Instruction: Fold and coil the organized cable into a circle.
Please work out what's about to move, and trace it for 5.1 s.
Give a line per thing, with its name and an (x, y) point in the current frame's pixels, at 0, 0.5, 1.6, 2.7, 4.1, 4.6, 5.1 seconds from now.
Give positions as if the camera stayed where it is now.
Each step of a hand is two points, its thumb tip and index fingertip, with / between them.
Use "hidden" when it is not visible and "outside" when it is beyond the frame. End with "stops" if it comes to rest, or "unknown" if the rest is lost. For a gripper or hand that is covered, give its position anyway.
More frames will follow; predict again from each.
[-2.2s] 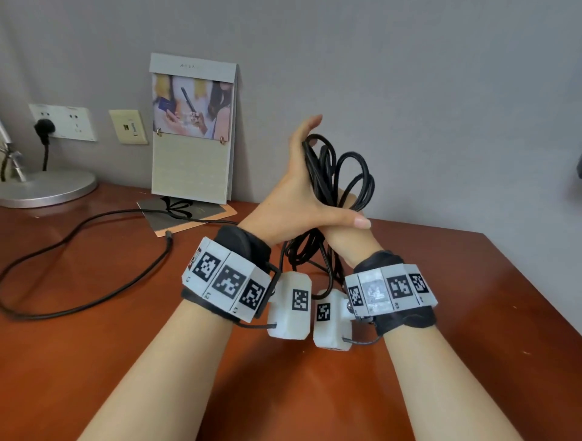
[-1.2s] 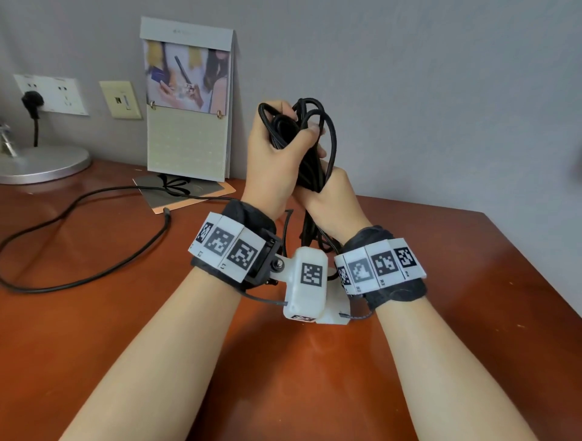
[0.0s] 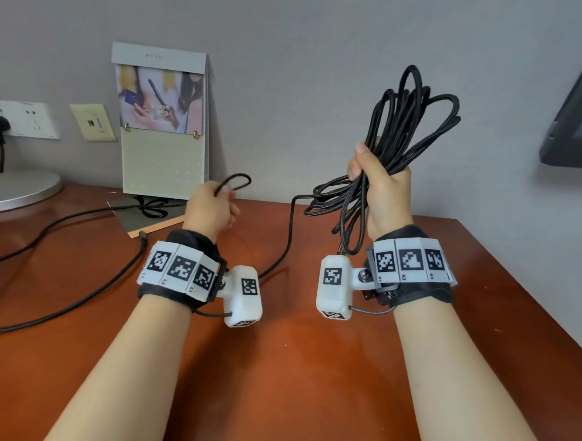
long black cable: (387, 159) (380, 156) (367, 172) (321, 183) (366, 175) (379, 170) (348, 177)
left hand: (225, 186)/(236, 193) (296, 201)/(305, 192) (301, 212)/(324, 187) (248, 168)/(257, 174) (284, 162)/(287, 150) (257, 176)/(251, 183) (279, 176)/(291, 178)
right hand: (357, 148)/(360, 170) (351, 144)/(355, 166) (343, 167)/(337, 171) (296, 184)/(296, 202) (340, 174)/(334, 178) (352, 164)/(351, 183) (320, 174)/(321, 197)

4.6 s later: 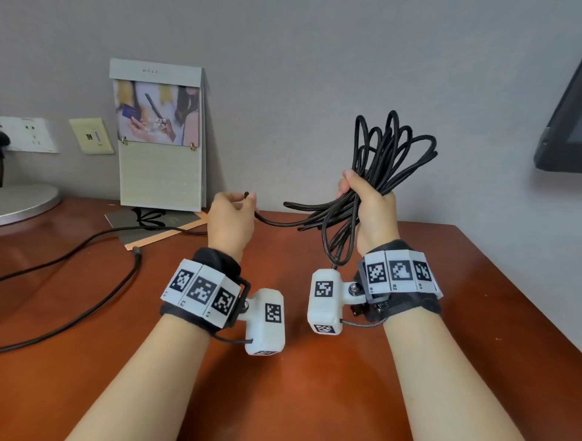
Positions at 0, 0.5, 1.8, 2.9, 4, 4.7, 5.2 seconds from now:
long black cable: (373, 179) (342, 187) (346, 185) (292, 198) (316, 196) (327, 192) (354, 180)
left hand: (252, 187)/(247, 194) (273, 187)/(286, 189) (328, 210)/(333, 218) (238, 186)/(238, 188) (284, 170)/(283, 162) (287, 169)/(299, 167) (260, 207)/(262, 223)
right hand: (345, 174)/(345, 193) (314, 184)/(316, 207) (319, 183)/(322, 189) (260, 207)/(270, 224) (292, 195)/(294, 194) (303, 192)/(301, 195) (325, 175)/(328, 195)

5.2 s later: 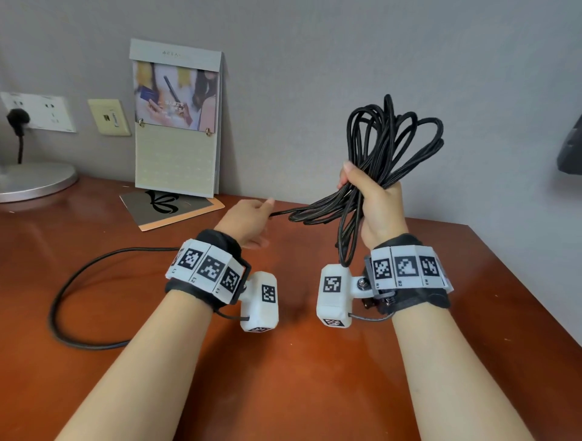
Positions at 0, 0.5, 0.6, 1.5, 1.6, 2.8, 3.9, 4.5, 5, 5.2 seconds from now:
long black cable: (372, 173) (358, 181) (357, 180) (399, 175) (400, 175) (335, 183) (335, 188) (331, 187) (325, 187) (324, 189)
left hand: (275, 195)/(276, 211) (291, 189)/(300, 195) (295, 192)/(311, 197) (313, 186)/(316, 189) (293, 155)/(304, 173) (325, 182)/(301, 232) (257, 154)/(259, 166) (295, 157)/(307, 140) (302, 158)/(300, 129) (301, 167)/(299, 133)
right hand: (344, 166)/(346, 186) (336, 177)/(338, 187) (333, 177)/(335, 186) (372, 168)/(369, 173) (372, 167)/(369, 174) (311, 183)/(304, 193) (312, 184)/(314, 192) (308, 183)/(308, 180) (301, 184)/(300, 185) (296, 189)/(295, 184)

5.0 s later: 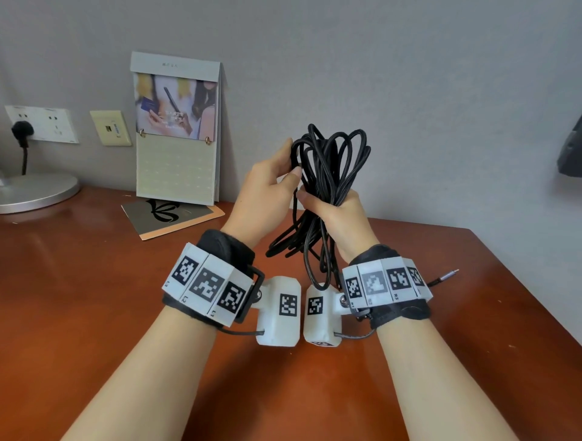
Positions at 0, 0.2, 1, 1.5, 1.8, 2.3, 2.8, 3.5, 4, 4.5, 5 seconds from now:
long black cable: (323, 195) (321, 196) (331, 194) (358, 178) (348, 181) (351, 185) (388, 176) (404, 177) (371, 181) (357, 189) (340, 186)
left hand: (298, 166)/(296, 137) (298, 175)/(296, 141) (315, 188)/(306, 140) (313, 181)/(328, 193) (313, 190)/(324, 204) (306, 197)/(305, 215) (297, 211)/(302, 213) (287, 212)/(291, 213) (309, 206)/(308, 223) (323, 207)/(309, 215) (321, 198)/(295, 207)
right hand: (298, 192)/(297, 193) (293, 197)/(292, 192) (299, 195)/(303, 183) (326, 175)/(327, 183) (318, 181)/(322, 181) (322, 176)/(329, 180) (360, 162)/(368, 167) (382, 161)/(388, 163) (354, 176)/(357, 178) (332, 180)/(340, 181) (312, 185)/(320, 183)

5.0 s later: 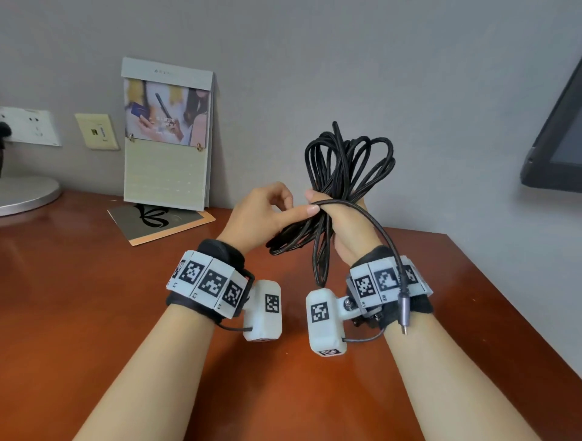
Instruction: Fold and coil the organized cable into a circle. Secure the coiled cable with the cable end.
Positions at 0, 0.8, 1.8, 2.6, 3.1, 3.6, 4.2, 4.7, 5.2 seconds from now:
long black cable: (333, 195) (320, 201) (297, 210) (264, 192) (290, 191) (310, 200) (311, 200) (321, 217) (299, 215)
left hand: (315, 205)/(290, 213) (319, 214)/(327, 210) (315, 231)/(323, 223) (283, 204)/(283, 201) (310, 196)/(317, 190) (335, 214)/(338, 210) (331, 221)/(335, 206) (339, 240)/(334, 210) (311, 227)/(300, 220)
right hand: (307, 192)/(315, 191) (295, 182)/(282, 195) (296, 193)/(283, 203) (326, 186)/(319, 220) (323, 200)/(323, 226) (325, 204)/(320, 211) (286, 204)/(307, 183) (307, 198)/(318, 182) (316, 198)/(332, 160)

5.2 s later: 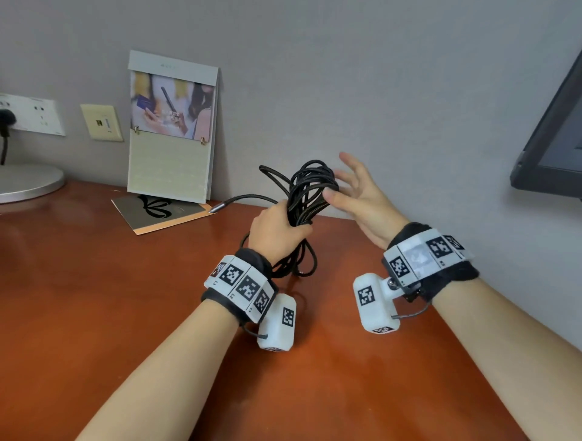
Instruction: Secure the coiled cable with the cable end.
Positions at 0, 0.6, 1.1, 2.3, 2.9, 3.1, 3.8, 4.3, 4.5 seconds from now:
long black cable: (299, 209) (330, 186) (306, 213) (273, 193) (280, 182) (284, 184) (282, 189) (284, 186) (292, 186)
left hand: (310, 220)/(300, 214) (285, 205)/(286, 213) (287, 238)/(291, 205) (293, 200)/(290, 201) (295, 178)/(303, 185) (272, 162)/(305, 176) (275, 163)/(296, 186) (274, 158)/(299, 181) (282, 158)/(310, 177)
right hand: (316, 193)/(332, 158) (259, 182)/(254, 171) (291, 167)/(286, 172) (293, 191)/(285, 188) (308, 177)/(311, 183) (299, 178)/(298, 187) (330, 162)/(337, 163) (326, 181)/(331, 185) (320, 177)/(323, 186)

